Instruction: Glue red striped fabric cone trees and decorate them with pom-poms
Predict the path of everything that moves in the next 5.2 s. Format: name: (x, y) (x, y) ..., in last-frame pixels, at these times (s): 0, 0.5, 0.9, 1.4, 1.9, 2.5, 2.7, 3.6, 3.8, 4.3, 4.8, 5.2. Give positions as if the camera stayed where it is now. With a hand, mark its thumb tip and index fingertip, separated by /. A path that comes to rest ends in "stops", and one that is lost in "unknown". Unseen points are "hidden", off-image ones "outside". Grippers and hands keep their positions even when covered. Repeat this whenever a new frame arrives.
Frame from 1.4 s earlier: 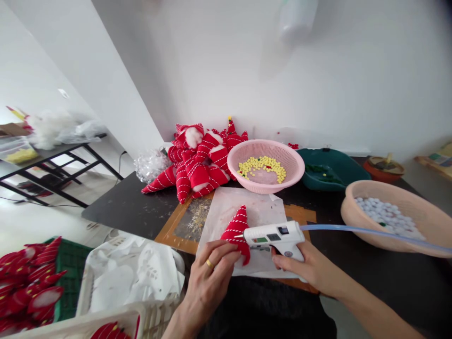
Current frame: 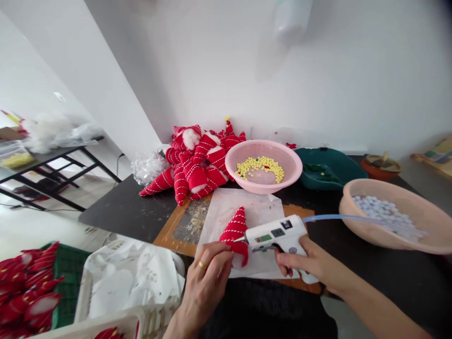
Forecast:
white hot glue gun: (282, 234) (278, 228) (275, 228) (277, 228) (282, 230) (279, 231) (278, 230) (285, 225) (284, 220) (273, 222) (275, 224) (283, 216)
left hand: (226, 259)/(234, 257) (226, 258)/(235, 256) (226, 258)/(234, 258) (224, 257)/(233, 256) (214, 254)/(229, 241) (215, 254)/(228, 242) (215, 254)/(228, 242) (216, 255)/(230, 243) (218, 255)/(232, 243) (218, 257)/(232, 245) (219, 257)/(233, 245) (225, 261)/(242, 251)
right hand: (275, 255)/(278, 258) (270, 244)/(276, 252) (267, 245)/(271, 248) (269, 247)/(276, 251) (274, 248)/(273, 252) (269, 246)/(272, 249) (269, 247)/(272, 250) (276, 240)/(275, 244) (273, 234)/(271, 237) (264, 238)/(269, 244) (266, 241)/(272, 246) (273, 229)/(272, 233)

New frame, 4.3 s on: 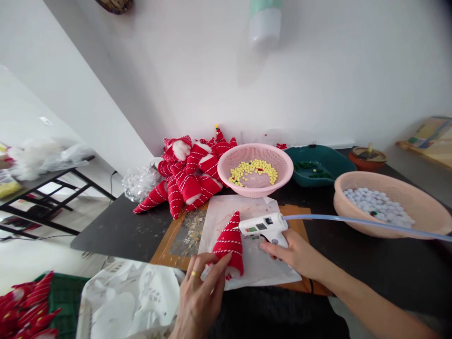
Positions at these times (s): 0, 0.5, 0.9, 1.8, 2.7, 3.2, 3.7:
white hot glue gun: (269, 226) (271, 228) (278, 219) (271, 221) (274, 212) stops
left hand: (217, 269)/(230, 255) (218, 268)/(230, 255) (224, 273)/(240, 260) (234, 278)/(251, 268) stops
right hand: (261, 244)/(267, 249) (264, 246)/(270, 251) (268, 233)/(269, 237) (264, 237)/(266, 238) (265, 226)/(268, 235) (262, 227)/(271, 237) (265, 229)/(272, 240)

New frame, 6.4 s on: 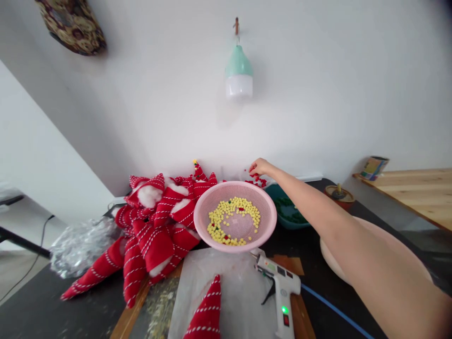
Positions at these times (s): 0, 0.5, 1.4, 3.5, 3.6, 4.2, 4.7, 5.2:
red striped fabric cone tree: (206, 315) outside outside outside (223, 337) outside outside outside
bunch of red pom-poms: (256, 177) (238, 228) stops
white pom-pom: hidden hidden hidden hidden hidden hidden (252, 304) (218, 336)
left hand: (188, 266)/(182, 250) outside outside outside outside outside outside outside
right hand: (243, 169)/(245, 169) (237, 229)/(238, 229) (243, 218)/(239, 221) unknown

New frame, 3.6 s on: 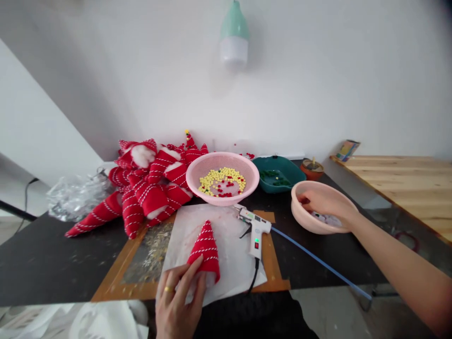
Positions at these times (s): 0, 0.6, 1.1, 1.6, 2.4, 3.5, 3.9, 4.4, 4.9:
red striped fabric cone tree: (205, 251) (196, 267) (200, 260) (200, 262) (199, 257) (198, 258) (197, 259) stops
white pom-pom: hidden hidden (231, 228) (203, 251) (194, 253) (188, 251) (187, 251) (188, 251) (192, 253)
yellow pom-pom: hidden hidden hidden hidden hidden hidden hidden (205, 240) (204, 229)
left hand: (196, 275)/(200, 260) (199, 283)/(200, 266) (198, 283)/(201, 266) (198, 281)/(202, 264) (192, 282)/(191, 266) (184, 277)/(181, 262) (184, 277)/(181, 262) (184, 278)/(182, 261) (189, 280)/(187, 264)

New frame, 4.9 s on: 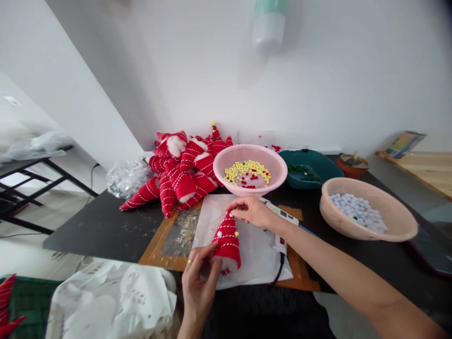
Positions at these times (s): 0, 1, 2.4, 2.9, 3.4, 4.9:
white pom-pom: (220, 234) (224, 235) (230, 232) (226, 231) (221, 231) (222, 232)
left hand: (218, 258)/(216, 244) (222, 256)/(222, 243) (222, 264)/(210, 245) (195, 252)/(188, 235) (218, 259)/(207, 242) (230, 254)/(219, 227)
right hand: (232, 213)/(226, 212) (230, 215)/(223, 218) (266, 185)/(251, 185) (293, 169)/(293, 168) (298, 167)/(296, 167) (234, 223)/(222, 228)

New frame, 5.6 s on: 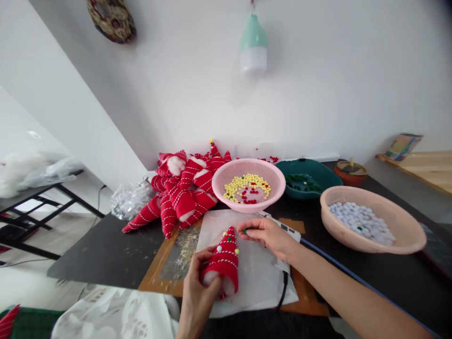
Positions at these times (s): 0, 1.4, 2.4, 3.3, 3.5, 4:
red striped fabric cone tree: (224, 262) (230, 284) (228, 287) (230, 286) (229, 286) (225, 290)
white pom-pom: (219, 249) (236, 278) (233, 279) (234, 280) (233, 280) (237, 288)
yellow pom-pom: (237, 251) (248, 283) (247, 284) (248, 284) (247, 284) hidden
yellow pom-pom: (225, 234) (236, 252) (234, 252) (235, 253) (234, 253) (234, 248)
green pom-pom: (230, 239) (243, 265) stops
green pom-pom: (242, 233) (237, 244) (236, 246) (237, 246) (236, 245) (234, 234)
left hand: (218, 272)/(214, 258) (222, 308)/(226, 285) (220, 312)/(223, 287) (223, 313)/(222, 285) (221, 313)/(220, 286) (216, 313)/(220, 303)
right hand: (244, 234)/(239, 231) (240, 241)/(232, 244) (238, 247)/(233, 251) (279, 172)/(277, 169) (272, 205)/(268, 203) (259, 251)/(255, 243)

